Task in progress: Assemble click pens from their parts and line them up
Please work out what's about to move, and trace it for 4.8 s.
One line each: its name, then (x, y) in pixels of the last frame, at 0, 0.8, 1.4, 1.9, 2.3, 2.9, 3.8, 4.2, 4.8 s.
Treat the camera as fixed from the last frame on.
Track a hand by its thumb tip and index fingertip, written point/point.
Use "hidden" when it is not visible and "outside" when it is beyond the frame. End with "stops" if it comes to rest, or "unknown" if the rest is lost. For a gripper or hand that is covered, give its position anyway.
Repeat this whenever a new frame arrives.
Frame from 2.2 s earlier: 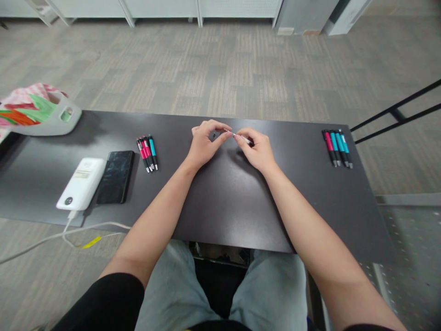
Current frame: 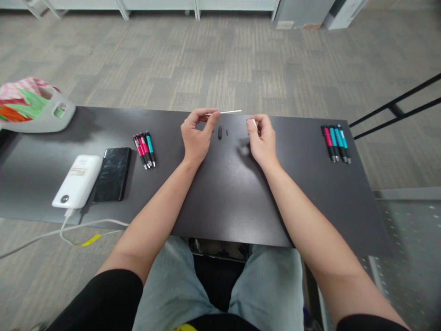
white pen barrel with black clip: (256, 126) (259, 121) (252, 119) (255, 120) (258, 131) (256, 130) (250, 131) stops
thin white ink refill: (226, 112) (241, 140) (230, 133) stops
left hand: (223, 110)/(220, 116) (235, 155)/(245, 154) (230, 145)/(239, 144) (217, 129)/(223, 127) (215, 128)/(220, 127) (228, 136)/(237, 127) (237, 141)/(241, 139) (219, 123)/(221, 127) (215, 118)/(214, 126)
right hand: (240, 118)/(242, 125) (250, 112)/(247, 119) (249, 112)/(244, 116) (248, 115)/(249, 117) (240, 132)/(248, 133) (241, 125)/(248, 133) (242, 133)/(245, 130) (242, 136)/(244, 133) (249, 129)/(248, 129)

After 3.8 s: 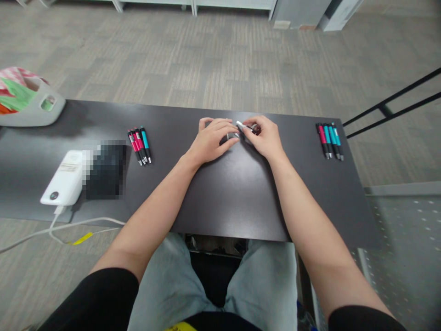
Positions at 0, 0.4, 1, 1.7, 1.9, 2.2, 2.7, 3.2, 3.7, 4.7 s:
white pen barrel with black clip: (247, 128) (249, 131) (246, 130) (247, 131) (247, 131) (246, 127) (254, 116) (264, 108) (239, 123) (219, 117)
small white click piece: (236, 136) (236, 136) (236, 136) (236, 136) (236, 136) (236, 136) (235, 141) (230, 130) (224, 116) hidden
left hand: (234, 138)/(238, 136) (216, 119)/(218, 123) (212, 115)/(211, 123) (202, 105)/(203, 111) (201, 105)/(202, 109) (231, 135)/(236, 132) (235, 143)/(239, 143) (235, 145)/(230, 145) (228, 114)/(222, 117) (225, 109)/(219, 109)
right hand: (239, 130)/(242, 127) (239, 133)/(241, 130) (246, 126)/(245, 126) (247, 124)/(246, 122) (247, 125)/(248, 124) (244, 130)/(250, 131) (248, 108)/(257, 121) (258, 99)/(258, 112) (231, 127)/(242, 127) (225, 135)/(226, 130)

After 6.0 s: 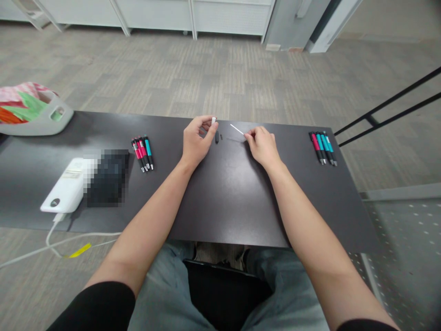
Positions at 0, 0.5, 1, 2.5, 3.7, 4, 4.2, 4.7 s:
white pen barrel with black clip: (213, 123) (217, 132) (221, 138) (205, 119) (220, 140) stops
thin white ink refill: (239, 131) (241, 125) (245, 129) (204, 103) (233, 130) (233, 131) stops
small metal spring: (221, 137) (221, 137) (221, 137) (221, 137) (244, 122) (241, 124) (241, 125) (236, 128)
left hand: (218, 122)/(215, 120) (221, 132)/(224, 127) (227, 139)/(231, 135) (210, 112)/(208, 114) (225, 139)/(228, 138) stops
right hand: (243, 134)/(246, 138) (241, 125)/(247, 131) (238, 126)/(246, 130) (226, 142)/(223, 137) (244, 119)/(247, 120) (241, 122)/(243, 122) (239, 123)/(245, 122) (234, 128)/(243, 124)

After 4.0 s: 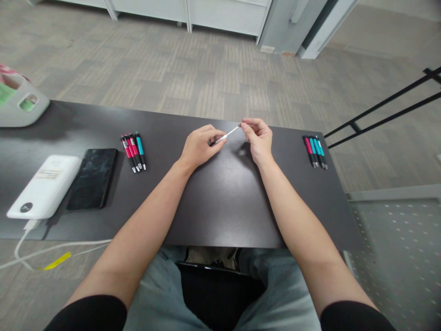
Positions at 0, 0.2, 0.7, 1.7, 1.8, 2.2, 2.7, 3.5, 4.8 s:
white pen barrel with black clip: (218, 141) (218, 141) (219, 140) (199, 115) (199, 116) (201, 116) (209, 123) (223, 145) (225, 147)
thin white ink refill: (232, 131) (232, 132) (229, 134) (200, 100) (201, 100) (203, 103) (214, 109) (239, 140) hidden
small metal spring: (240, 125) (239, 126) (235, 129) (200, 93) (201, 94) (203, 96) (217, 103) (245, 138) hidden
black pen grip section: hidden hidden hidden (217, 138) (219, 138) (226, 137) (232, 127) (261, 134) (244, 141)
left hand: (223, 140)/(226, 140) (223, 141)/(226, 140) (224, 141)/(226, 141) (202, 111)/(201, 113) (202, 111)/(201, 114) (204, 113)/(203, 115) (212, 123)/(212, 123) (230, 146)/(231, 146) (232, 148)/(233, 147)
right hand: (240, 123)/(241, 123) (238, 124)/(243, 123) (232, 129)/(241, 125) (214, 148)/(213, 140) (214, 147)/(215, 138) (222, 142)/(222, 142) (229, 130)/(239, 125) (265, 125)/(266, 131) (243, 133)/(254, 138)

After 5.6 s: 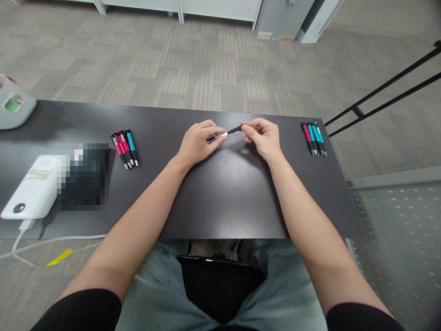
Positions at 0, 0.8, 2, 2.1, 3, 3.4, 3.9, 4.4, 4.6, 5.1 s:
white pen barrel with black clip: (218, 136) (219, 138) (220, 138) (220, 138) (220, 136) (222, 135) (220, 130) (182, 103) (188, 105) (215, 128)
black pen grip section: (234, 130) (236, 135) (236, 137) (236, 135) (235, 135) (235, 133) (233, 130) (182, 87) (192, 89) (229, 126)
metal pen tip cone: (201, 128) (201, 128) (201, 128) (201, 128) (201, 128) (201, 128) (201, 128) (201, 128) (206, 128) (239, 125)
left hand: (225, 138)/(226, 136) (227, 139)/(228, 137) (228, 140)/(228, 138) (228, 139)/(228, 137) (228, 138)/(228, 138) (226, 134)/(226, 137) (222, 129)/(221, 132) (180, 99)/(185, 103) (189, 102)/(192, 106) (219, 128)/(220, 130)
right hand: (233, 125)/(242, 128) (228, 127)/(246, 138) (234, 127)/(245, 142) (237, 125)/(244, 140) (231, 132)/(245, 142) (230, 127)/(243, 138) (230, 126)/(243, 137) (201, 132)/(203, 128) (200, 128)/(207, 131) (238, 123)/(245, 126)

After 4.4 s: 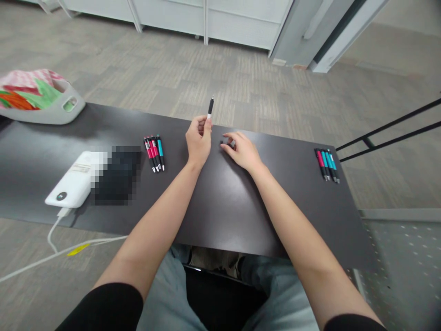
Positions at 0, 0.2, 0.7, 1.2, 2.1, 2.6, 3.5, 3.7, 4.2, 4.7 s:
white pen barrel with black clip: (208, 119) (213, 121) (234, 144) (233, 144) (234, 146) stops
black pen grip section: (211, 106) (219, 109) (248, 144) (246, 145) (248, 147) stops
metal pen tip cone: (221, 143) (226, 143) (258, 144) (255, 145) (257, 148) (257, 149) (258, 147) (257, 147) hidden hidden
left hand: (208, 116)/(210, 119) (215, 119)/(216, 122) (239, 145)/(238, 146) (238, 145)/(237, 146) (238, 148)/(238, 147) (241, 148)/(237, 149) (239, 147)/(238, 150) (240, 148)/(237, 152) (239, 146)/(235, 149) (242, 147)/(237, 148)
right hand: (220, 146)/(222, 142) (220, 142)/(226, 145) (258, 143)/(262, 146) (254, 144)/(259, 146) (254, 142)/(256, 153) (254, 146)/(257, 157) (255, 144)/(256, 151) (254, 144)/(256, 152) (248, 141)/(253, 152) (249, 139)/(254, 150)

